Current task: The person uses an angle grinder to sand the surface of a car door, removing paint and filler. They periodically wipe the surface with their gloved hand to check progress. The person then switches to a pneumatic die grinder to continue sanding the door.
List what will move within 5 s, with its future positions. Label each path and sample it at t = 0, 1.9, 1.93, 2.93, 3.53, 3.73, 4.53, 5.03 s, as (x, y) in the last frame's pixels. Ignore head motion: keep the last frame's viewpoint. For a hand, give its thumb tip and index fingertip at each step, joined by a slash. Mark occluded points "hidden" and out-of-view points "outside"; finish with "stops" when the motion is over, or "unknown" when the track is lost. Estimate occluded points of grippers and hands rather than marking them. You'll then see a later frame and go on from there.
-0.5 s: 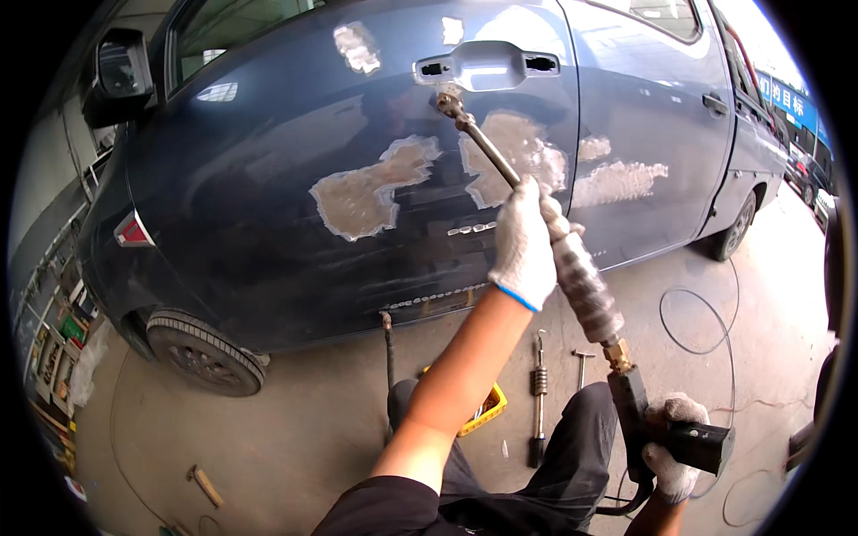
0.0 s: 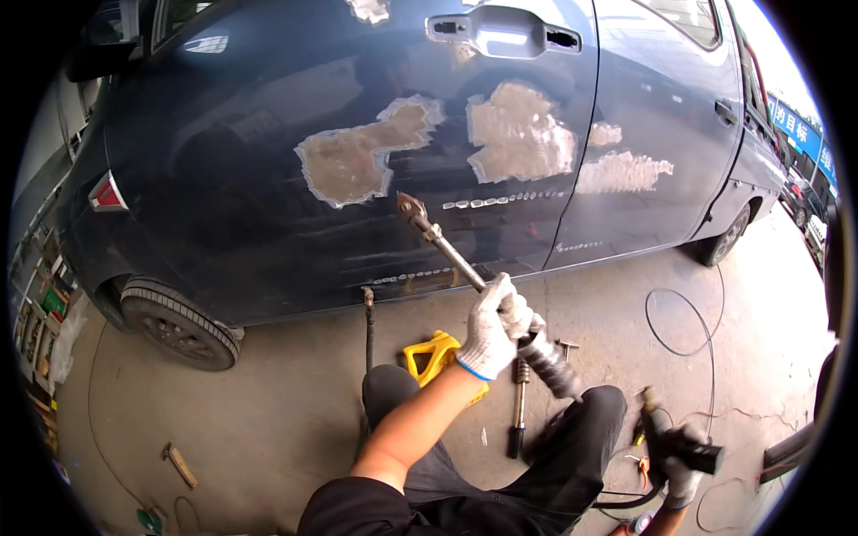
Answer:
metal slide hammer with ribbed weight and pointed tip: (507, 311) (481, 417) stops
black spot welding gun with cable: (668, 445) (600, 404) stops
left hand: (504, 276)/(501, 309) (372, 174)/(341, 139) (343, 172)/(302, 147) (253, 140)/(208, 156) (395, 142)/(349, 113) (427, 164)/(398, 121) (452, 106)/(428, 61) (481, 144)/(476, 96)
right hand: (661, 455)/(675, 432) (592, 359)/(595, 347) (596, 359)/(600, 348) (603, 357)/(606, 351) (592, 352)/(596, 345) (591, 352)/(596, 346) (589, 358)/(591, 355) (583, 359)/(587, 354)

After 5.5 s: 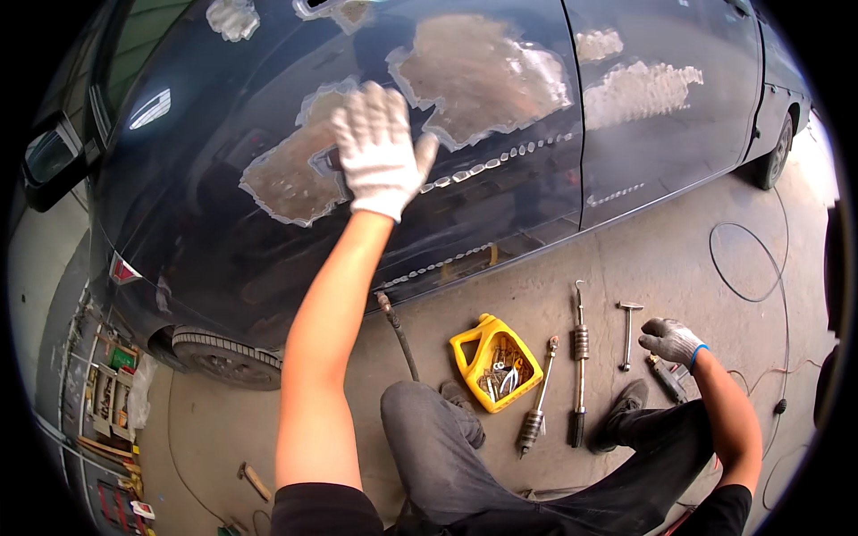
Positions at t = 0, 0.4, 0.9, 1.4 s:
left hand: (431, 140)/(392, 92) (322, 66)/(264, 45) (422, 86)/(366, 47) (416, 160)/(391, 109)

